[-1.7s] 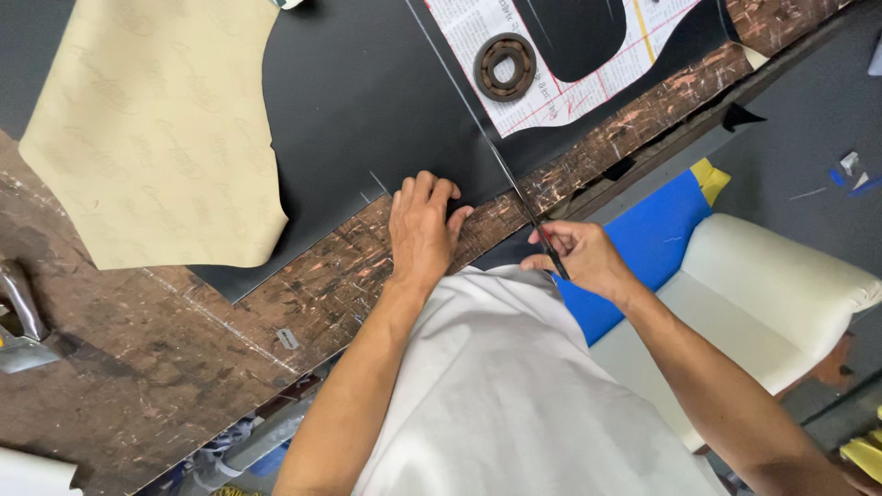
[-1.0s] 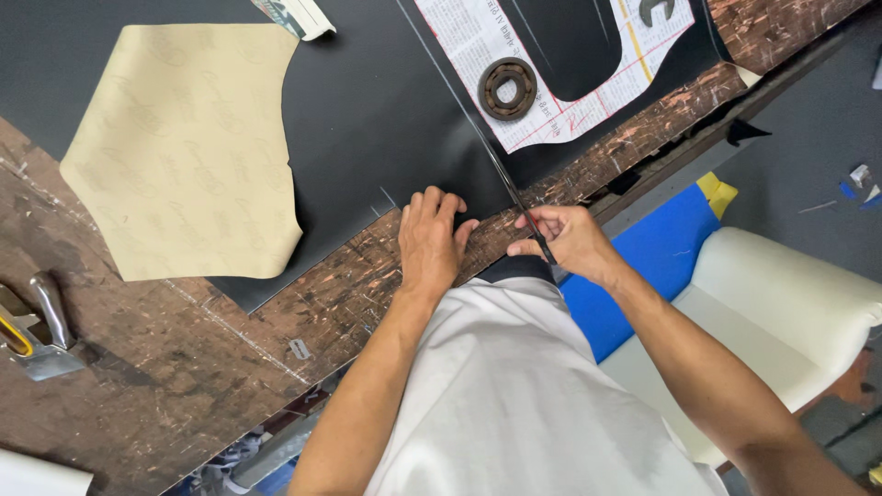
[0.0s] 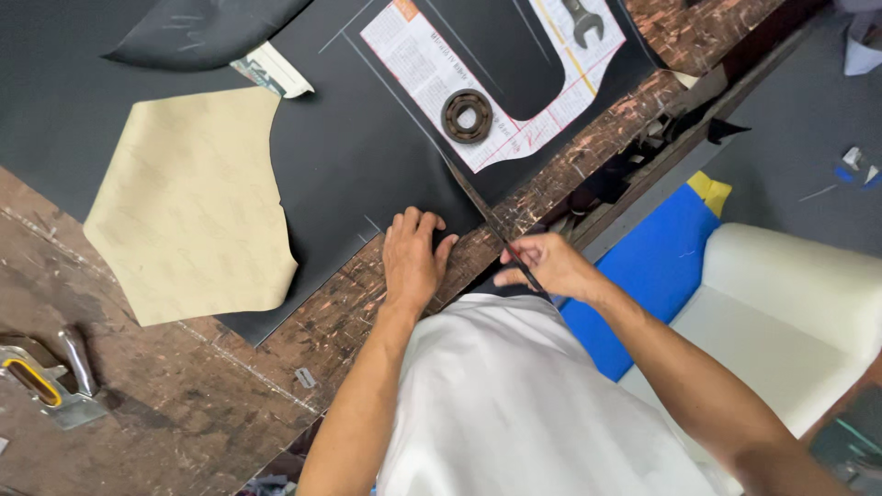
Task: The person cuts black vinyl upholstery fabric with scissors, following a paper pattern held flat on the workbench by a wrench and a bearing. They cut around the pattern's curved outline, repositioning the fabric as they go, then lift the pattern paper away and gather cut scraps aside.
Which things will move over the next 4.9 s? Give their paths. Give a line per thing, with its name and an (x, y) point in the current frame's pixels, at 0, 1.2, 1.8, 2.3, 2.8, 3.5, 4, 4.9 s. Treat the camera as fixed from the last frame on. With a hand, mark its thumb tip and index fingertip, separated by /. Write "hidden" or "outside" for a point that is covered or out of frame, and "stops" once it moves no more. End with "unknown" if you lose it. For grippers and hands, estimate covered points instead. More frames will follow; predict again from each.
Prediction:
scissors with red and black handles: (492, 223) (432, 251) (435, 247) (430, 238) (424, 239) (419, 228) (421, 214) (428, 201)
left hand: (454, 239)/(439, 228) (474, 168)/(534, 137) (476, 171)/(538, 135) (472, 169)/(539, 136) (473, 168)/(540, 134) (470, 169)/(541, 135) (477, 164)/(541, 134) (494, 149)/(542, 133)
right hand: (496, 282)/(504, 268) (380, 265)/(389, 260) (378, 256)/(387, 258) (376, 242)/(384, 253) (367, 242)/(375, 255) (365, 226)/(369, 237) (371, 205)/(373, 217) (380, 186)/(378, 198)

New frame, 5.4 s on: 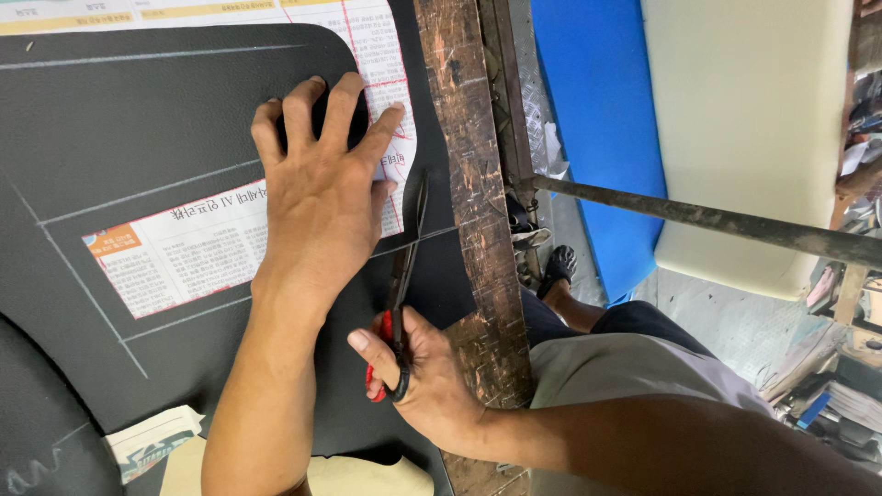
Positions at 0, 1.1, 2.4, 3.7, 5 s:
scissors with red and black handles: (401, 287) (416, 266) (448, 241) (451, 200) (444, 161)
right hand: (355, 337)/(369, 344) (374, 320)/(384, 326) (422, 306)/(436, 302) (428, 271)/(441, 267) (421, 229)/(435, 228)

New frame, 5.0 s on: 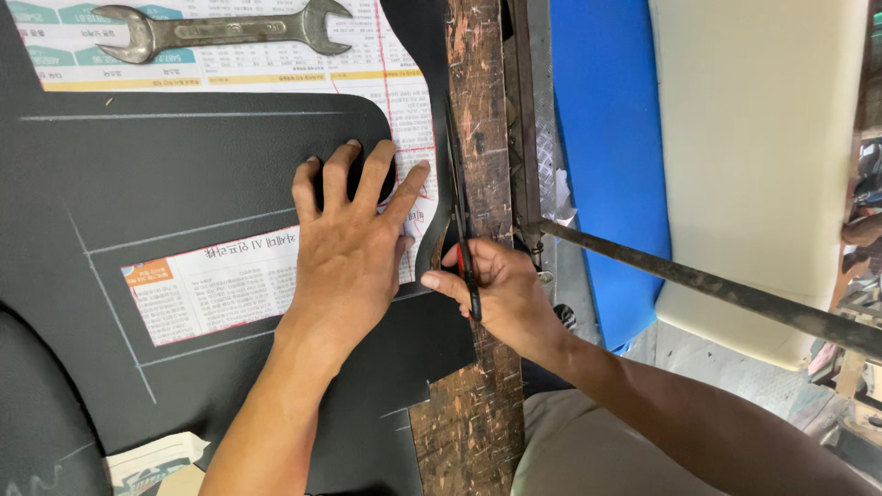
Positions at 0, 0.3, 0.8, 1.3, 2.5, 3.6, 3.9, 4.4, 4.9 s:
scissors with red and black handles: (460, 218) (460, 217) (461, 198) (455, 186) (487, 165) (482, 144) (470, 134) (457, 126) (444, 117)
left hand: (399, 237)/(419, 168) (398, 238)/(419, 169) (403, 231)/(410, 156) (396, 173)/(394, 77) (388, 179)/(399, 69) (390, 182)/(389, 62) (394, 183)/(389, 60) (392, 187)/(388, 64) (407, 187)/(382, 62)
right hand: (432, 280)/(445, 279) (431, 280)/(443, 276) (432, 260)/(444, 261) (432, 250)/(444, 249) (491, 236)/(499, 227) (493, 215)/(499, 206) (480, 209)/(490, 201) (458, 202)/(468, 196) (438, 195)/(452, 191)

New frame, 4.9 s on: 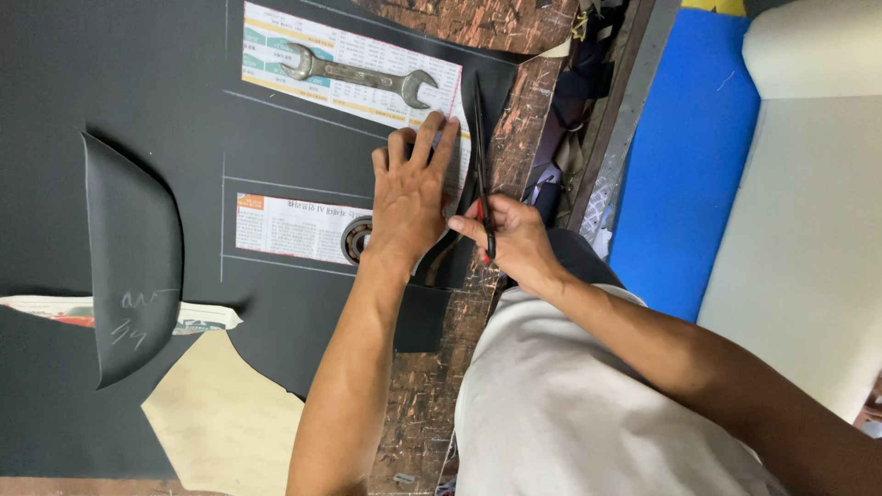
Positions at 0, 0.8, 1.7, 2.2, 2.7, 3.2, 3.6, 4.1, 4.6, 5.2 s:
scissors with red and black handles: (481, 169) (471, 166) (524, 120) (621, 190) (573, 85) (542, 68) stops
tapered black vinyl scrap: hidden (492, 94) (503, 81) outside stops
left hand: (435, 207)/(449, 120) (438, 204)/(448, 120) (430, 201)/(443, 139) (469, 324)/(466, 293) (448, 271)/(439, 247) (454, 91)/(381, 63) (474, 89)/(372, 52) stops
right hand: (454, 222)/(467, 222) (446, 214)/(457, 218) (487, 177)/(500, 173) (581, 190)/(589, 193) (593, 147)/(595, 129) (597, 127)/(590, 103) (593, 124)/(591, 97) (582, 134)/(577, 103) (581, 135)/(579, 100) (586, 134)/(589, 102)

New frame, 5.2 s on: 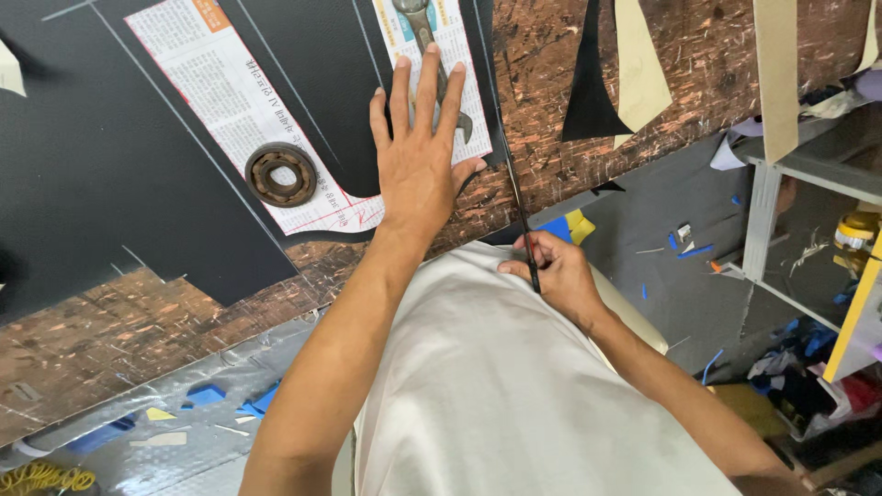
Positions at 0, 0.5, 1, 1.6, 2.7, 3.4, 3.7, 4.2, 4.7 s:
scissors with red and black handles: (520, 203) (519, 197) (516, 185) (511, 166) (504, 132) (499, 104) (500, 99) (492, 65) (487, 36)
right hand: (497, 267)/(514, 248) (492, 257)/(511, 237) (488, 246)/(509, 230) (480, 227)/(501, 211) (471, 185)/(489, 170) (463, 160)/(479, 145) (464, 159)/(483, 148) (455, 126)/(469, 113) (446, 99)/(462, 86)

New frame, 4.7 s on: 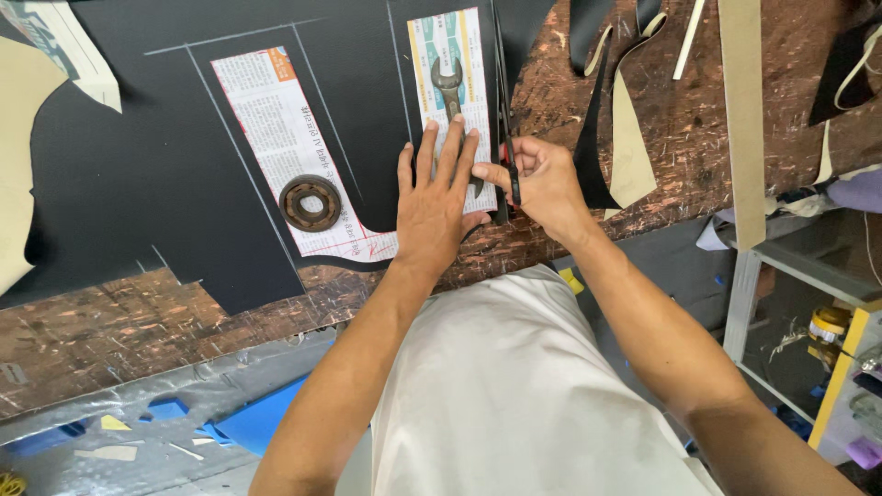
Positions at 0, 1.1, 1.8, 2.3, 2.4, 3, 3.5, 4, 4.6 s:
scissors with red and black handles: (506, 116) (598, 25) outside outside outside outside outside outside outside
left hand: (483, 224)/(472, 134) (496, 85)/(453, 52) (496, 84)/(465, 40) (496, 77)/(466, 39) (494, 80)/(466, 41) (493, 80)/(460, 43) (496, 82)/(462, 41) (510, 72)/(466, 36) (515, 73)/(475, 35)
right hand: (465, 161)/(479, 151) (621, 86)/(600, 80) (651, 7)/outside (650, 6)/outside (648, 6)/outside (617, 16)/outside (586, 20)/outside outside outside

